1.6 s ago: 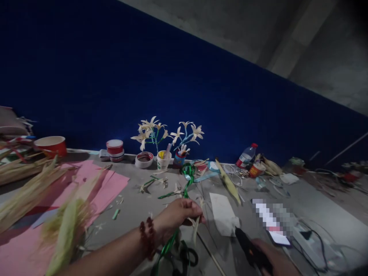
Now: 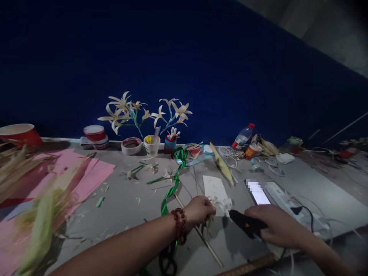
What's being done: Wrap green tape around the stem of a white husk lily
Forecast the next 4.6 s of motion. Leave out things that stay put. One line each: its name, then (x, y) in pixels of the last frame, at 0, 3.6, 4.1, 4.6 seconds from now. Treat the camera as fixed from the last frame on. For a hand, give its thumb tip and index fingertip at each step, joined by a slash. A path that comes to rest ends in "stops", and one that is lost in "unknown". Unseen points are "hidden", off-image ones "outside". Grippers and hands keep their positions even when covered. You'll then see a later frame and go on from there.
white husk lily: hidden (154, 223) (130, 224) (105, 224)
black hot glue gun: (248, 224) hidden (233, 204) (223, 206)

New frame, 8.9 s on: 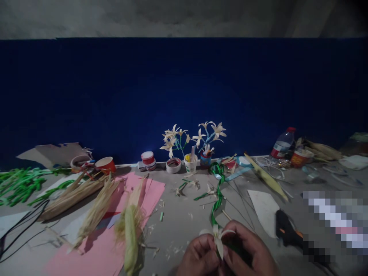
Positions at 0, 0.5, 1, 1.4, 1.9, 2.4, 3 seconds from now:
white husk lily: (218, 238) (224, 238) (225, 236) (224, 234) stops
left hand: (219, 252)/(220, 258) (224, 257)/(221, 256) stops

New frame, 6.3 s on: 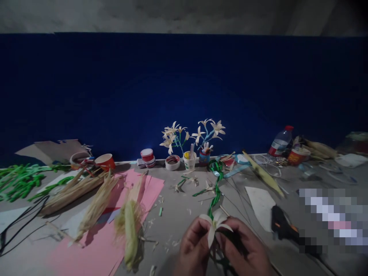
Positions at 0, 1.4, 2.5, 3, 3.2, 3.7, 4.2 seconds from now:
white husk lily: (214, 225) (213, 228) (208, 221) (207, 229) (206, 234) (211, 231) (209, 218)
left hand: (213, 232)/(211, 235) (210, 233)/(209, 237) (207, 229)/(205, 230) (207, 235)/(213, 224) (209, 241)/(216, 235) (213, 238)/(218, 231) (200, 225)/(199, 220)
right hand: (220, 233)/(219, 240) (218, 232)/(216, 236) (215, 230)/(214, 231) (215, 234)/(209, 233) (209, 239)/(203, 245) (207, 244)/(203, 241) (218, 232)/(217, 232)

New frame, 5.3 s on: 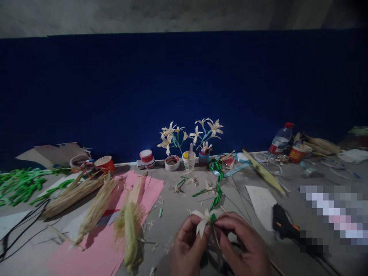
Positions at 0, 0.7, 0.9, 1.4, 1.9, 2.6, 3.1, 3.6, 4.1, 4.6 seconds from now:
left hand: (209, 226)/(204, 224) (208, 224)/(202, 225) (208, 225)/(204, 224) (203, 222)/(202, 221) (203, 221)/(203, 223) (208, 225)/(205, 221) (205, 223)/(203, 216) (204, 223)/(201, 219) (203, 226)/(204, 221) (203, 228)/(204, 223)
right hand: (221, 230)/(216, 232) (217, 226)/(215, 232) (216, 224)/(214, 233) (218, 223)/(215, 229) (217, 223)/(215, 231) (215, 227)/(211, 230) (216, 232)/(207, 228) (213, 236)/(207, 231) (218, 225)/(213, 230) (219, 227)/(217, 229)

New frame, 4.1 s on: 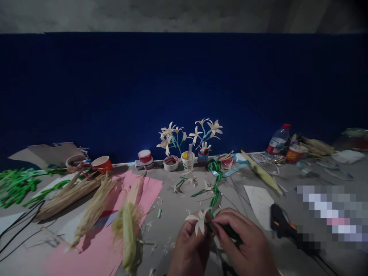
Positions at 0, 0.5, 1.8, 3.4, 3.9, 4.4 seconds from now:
white husk lily: (199, 220) (198, 220) (199, 234) (202, 236) (198, 234) (195, 239)
left hand: (203, 226)/(204, 220) (203, 228)/(203, 223) (201, 236)/(207, 233) (208, 242)/(210, 239) (203, 242)/(203, 242) (204, 244)/(202, 245)
right hand: (218, 225)/(213, 230) (219, 226)/(217, 229) (216, 248)/(208, 240) unknown

